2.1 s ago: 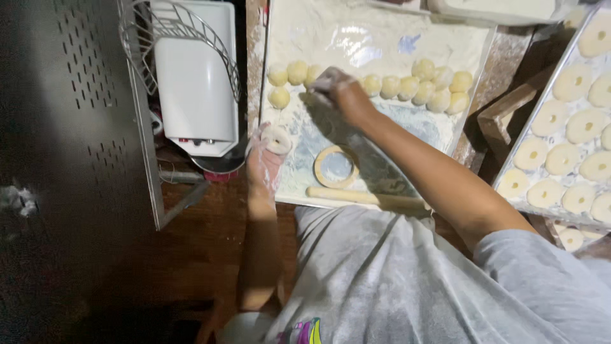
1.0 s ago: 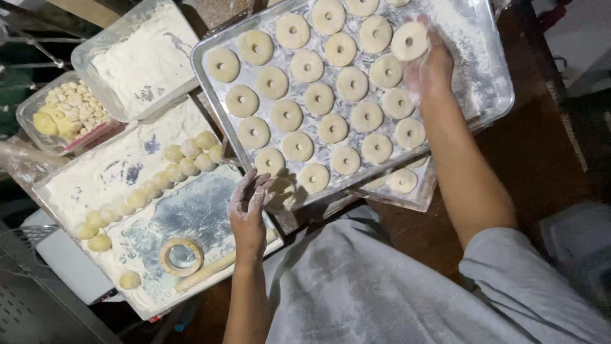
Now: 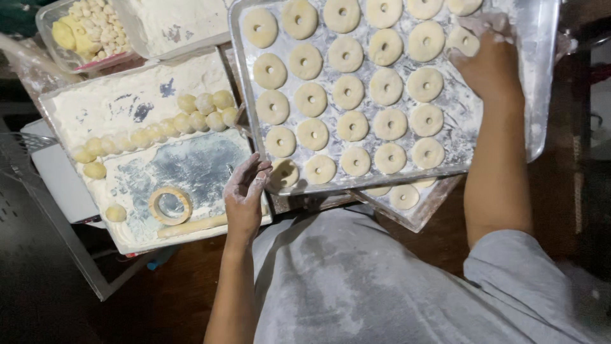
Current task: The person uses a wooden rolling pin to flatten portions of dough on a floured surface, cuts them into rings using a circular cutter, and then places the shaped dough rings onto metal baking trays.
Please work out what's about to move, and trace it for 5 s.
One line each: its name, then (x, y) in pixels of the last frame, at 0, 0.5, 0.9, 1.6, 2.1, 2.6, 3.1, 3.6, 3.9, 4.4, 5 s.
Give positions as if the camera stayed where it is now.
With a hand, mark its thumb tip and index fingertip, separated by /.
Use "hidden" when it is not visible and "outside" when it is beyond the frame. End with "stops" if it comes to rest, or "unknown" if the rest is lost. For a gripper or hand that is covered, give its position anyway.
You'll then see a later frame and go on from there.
dough portion: hidden hidden (157, 103) hidden hidden hidden (158, 173) (136, 167) (140, 171) (160, 173) (165, 176)
dough portion: hidden hidden (209, 101) (213, 57) (217, 19) (210, 177) (215, 199) (215, 199) (215, 199) (215, 199) (215, 206)
dough portion: hidden hidden hidden (197, 113) (197, 113) (197, 113) (152, 72) outside (147, 41) (193, 82) (176, 180)
dough ring: (463, 40) hidden hidden (363, 45) hidden hidden hidden hidden hidden hidden hidden
left hand: (264, 174)/(258, 156) (173, 112)/(163, 96) (152, 105)/(151, 97) (208, 30)/(210, 22) (192, 25)/(193, 18) (148, 179)/(140, 168) (154, 178)/(147, 161) (121, 165)/(113, 150) (127, 170)/(121, 155) (166, 190)/(140, 167) (167, 187)/(151, 166)
right hand: (453, 53)/(473, 24) (190, 119)/(183, 108) (174, 121)/(189, 100) (217, 26)/(234, 16) (175, 20)/(189, 9) (173, 170)/(164, 160) (136, 90)/(143, 72) outside (128, 47)/(136, 30) (182, 115)/(188, 105) (216, 213)/(210, 198)

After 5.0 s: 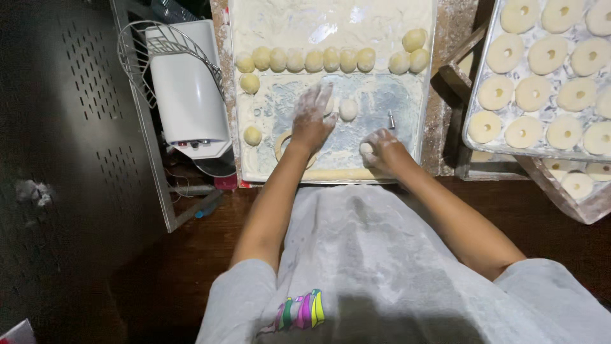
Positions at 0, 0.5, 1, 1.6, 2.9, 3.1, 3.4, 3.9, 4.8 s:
dough portion: (327, 105) (302, 109) (302, 109) (302, 109) (302, 109) (302, 109) (302, 109) (304, 108) (313, 115)
dough portion: (368, 150) (363, 126) (367, 119) (367, 119) (363, 122) (369, 115) (374, 112) stops
left hand: (333, 115)/(328, 88) (347, 125)/(352, 101) (342, 130)/(346, 111) (337, 133)/(348, 110) (344, 129)/(349, 110) (343, 125)/(351, 107) (342, 127)/(353, 104) (330, 129)/(330, 97) (315, 126)/(321, 103)
right hand: (367, 158)/(365, 140) (364, 139)/(368, 123) (372, 130)/(383, 108) (388, 73)/(391, 58) (366, 132)/(365, 115) (369, 124)/(368, 110) (371, 121)/(374, 108) (380, 125)/(376, 105) (381, 124)/(376, 106)

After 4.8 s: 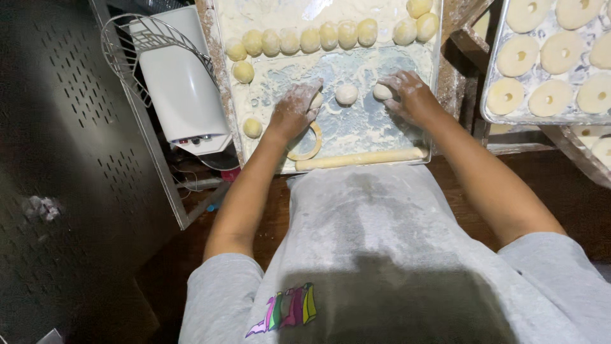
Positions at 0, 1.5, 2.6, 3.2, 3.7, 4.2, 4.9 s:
wooden rolling pin: (361, 159) (355, 132) (353, 96) (356, 82) (360, 99) (356, 148) (356, 148)
dough portion: (313, 98) (317, 93) (317, 93) (317, 93) (317, 93) (317, 93) (301, 94)
left hand: (316, 111)/(320, 86) (318, 108)/(313, 78) (325, 71)/(318, 69) (340, 63)/(314, 28) (343, 114)/(321, 65) (315, 103)/(302, 75) (297, 97)/(293, 86)
right hand: (388, 103)/(381, 83) (403, 139)/(410, 123) (377, 81)/(408, 62) (374, 95)/(401, 67) (375, 86)/(402, 64) (362, 115)/(362, 90) (380, 86)/(386, 66)

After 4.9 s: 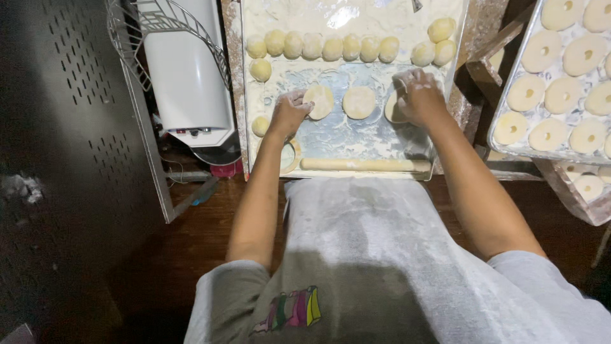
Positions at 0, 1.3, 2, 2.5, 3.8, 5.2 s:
wooden rolling pin: (365, 165) (369, 100) (364, 140) (373, 162) (393, 148) (393, 148)
wooden ring cutter: (282, 155) (282, 155) (279, 153) (306, 136) (309, 112) (272, 138)
dough portion: (318, 101) (336, 94) (336, 94) (336, 94) (320, 97) (316, 86)
dough portion: (398, 105) (409, 92) stops
left hand: (314, 104)/(311, 92) (338, 131)/(326, 87) (322, 160)/(297, 126) (329, 151)/(304, 117) (336, 105)/(311, 74) (305, 151)/(256, 125)
right hand: (397, 104)/(404, 85) (381, 122)/(403, 88) (387, 161)/(403, 129) (392, 163)/(396, 155) (389, 167)/(398, 158) (315, 96)/(325, 80)

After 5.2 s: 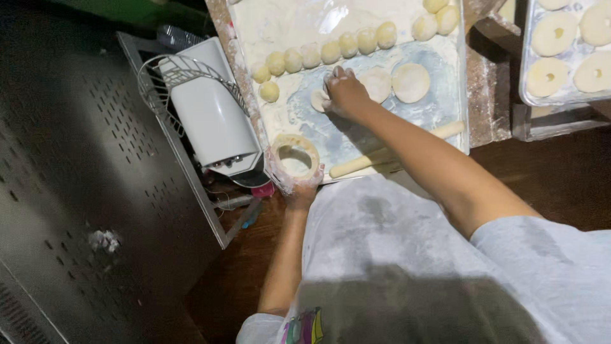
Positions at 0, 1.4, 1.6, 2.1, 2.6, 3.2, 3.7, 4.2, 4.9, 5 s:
wooden ring cutter: (294, 159) (367, 105) (381, 88) (382, 105) (378, 76) (419, 76) (425, 109) (424, 67) (423, 58) (421, 94)
dough portion: (411, 83) hidden (431, 79) (436, 74) (446, 67) (410, 86) (416, 123) (408, 75) (416, 62) (413, 114)
dough portion: (376, 85) (376, 85) (390, 87) (398, 92) (398, 45) (419, 62) stops
left hand: (324, 165)/(273, 153) (386, 120)/(361, 94) (396, 112)/(383, 76) (395, 111)/(378, 79) (401, 112)/(381, 83) (444, 106)/(433, 72) (444, 109)/(429, 77) (448, 84)/(431, 52) (446, 90)/(428, 61) (443, 85)/(426, 58)
right hand: (323, 109)/(330, 92) (393, 109)/(394, 90) (412, 96)/(418, 71) (436, 83)/(441, 61) (431, 111)/(435, 106) (463, 100)/(478, 76) (442, 113)/(468, 82) (451, 100)/(474, 74) (437, 121)/(444, 105) (425, 136)/(426, 126)

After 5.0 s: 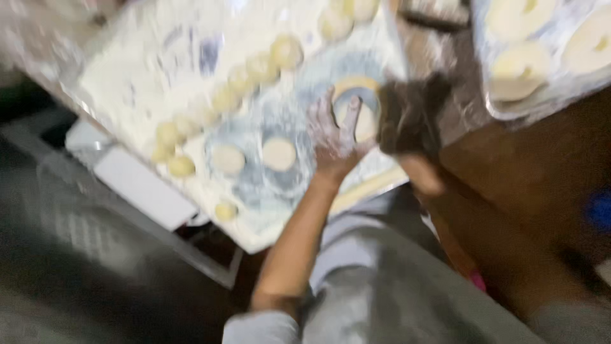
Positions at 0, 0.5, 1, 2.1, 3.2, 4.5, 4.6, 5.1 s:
wooden ring cutter: (355, 111) (283, 140) (293, 129) (251, 200) (251, 237) (257, 230) stops
small metal cutting tip: hidden hidden hidden outside (282, 188) hidden hidden (378, 108)
dough portion: (227, 159) (227, 159) (227, 159) (259, 188) (276, 158) stops
dough portion: (359, 122) (347, 75) stops
dough portion: (279, 154) (279, 154) (284, 142) (287, 109) stops
left hand: (379, 99)/(344, 68) (322, 140)/(260, 149) (312, 119)/(268, 113) (286, 196)/(226, 207) (237, 248)/(214, 239) (273, 180)/(274, 171) (275, 179)/(276, 169) (265, 196)/(272, 188)
right hand: (396, 104)/(394, 90) (385, 114)/(398, 67) (376, 103)/(392, 53) (278, 12)/outside (285, 200)/(271, 182) (346, 158)/(339, 130) (346, 158)/(340, 131) (380, 114)/(371, 104)

